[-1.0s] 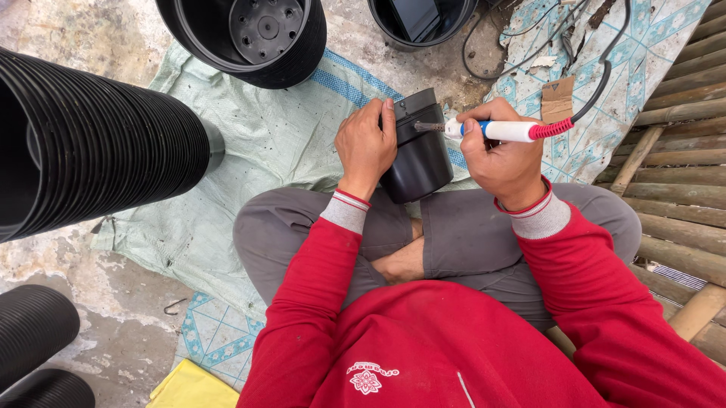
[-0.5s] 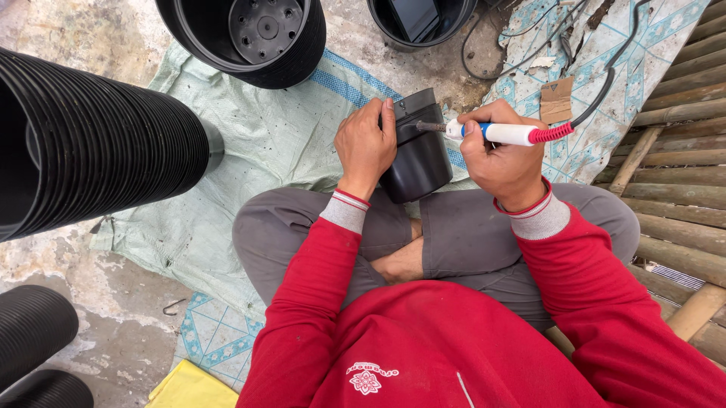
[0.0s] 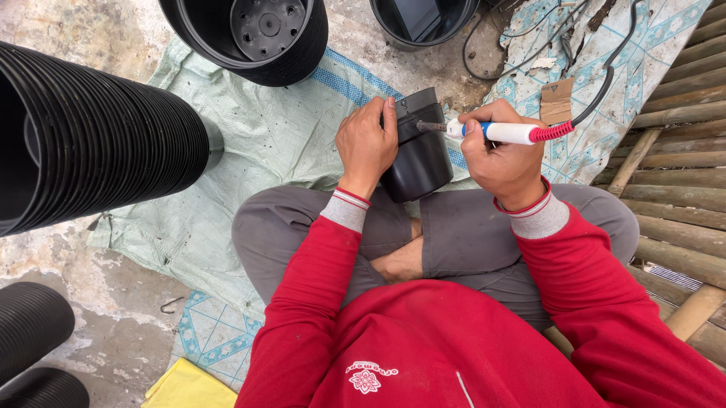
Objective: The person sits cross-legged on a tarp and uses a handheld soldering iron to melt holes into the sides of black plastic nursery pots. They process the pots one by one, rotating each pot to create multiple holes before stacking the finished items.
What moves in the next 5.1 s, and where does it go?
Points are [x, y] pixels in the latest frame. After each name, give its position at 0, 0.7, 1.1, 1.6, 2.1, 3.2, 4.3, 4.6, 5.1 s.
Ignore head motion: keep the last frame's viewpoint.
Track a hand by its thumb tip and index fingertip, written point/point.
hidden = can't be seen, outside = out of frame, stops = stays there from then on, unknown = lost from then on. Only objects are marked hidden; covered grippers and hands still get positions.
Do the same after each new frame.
white and blue soldering iron: [490, 131] [478, 128] [471, 130] [566, 108] [705, 55] [712, 51] outside hidden hidden
black plastic nursery pot: [416, 148] [414, 149] [414, 149] [411, 145] [316, 183] outside hidden hidden outside
dirty shallow black plastic pot: hidden hidden hidden hidden hidden hidden [181, 184] [396, 182] [424, 170]
left hand: [392, 100]/[384, 121] [390, 101]/[382, 122] [390, 102]/[383, 122] [373, 102]/[367, 122] [254, 194]/[260, 176] [50, 227]/[9, 241] [270, 253]/[268, 235] [389, 240]/[404, 226] [405, 220]/[424, 211]
right hand: [470, 121]/[467, 120] [455, 120]/[455, 121] [447, 122]/[449, 122] [539, 90]/[529, 96] outside/[703, 52] outside/[711, 48] outside unknown

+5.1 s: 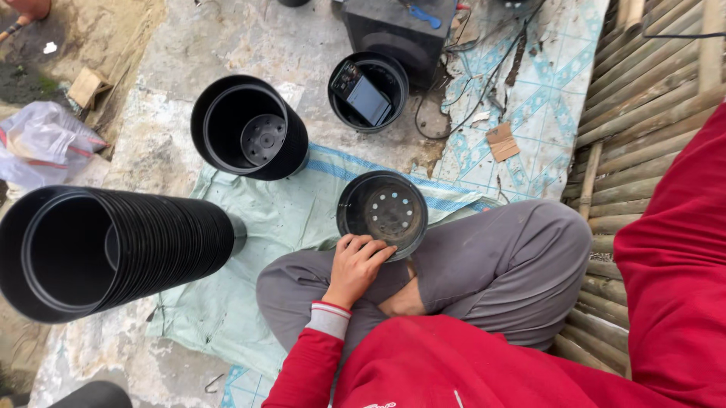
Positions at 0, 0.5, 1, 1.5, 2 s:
dirty shallow black plastic pot: [382, 215] [422, 185] [472, 142] [463, 146] [463, 146]
left hand: [380, 258]/[392, 248] [414, 227]/[423, 218] [452, 181]/[458, 177] [434, 176]/[438, 154] [282, 169]/[271, 150]

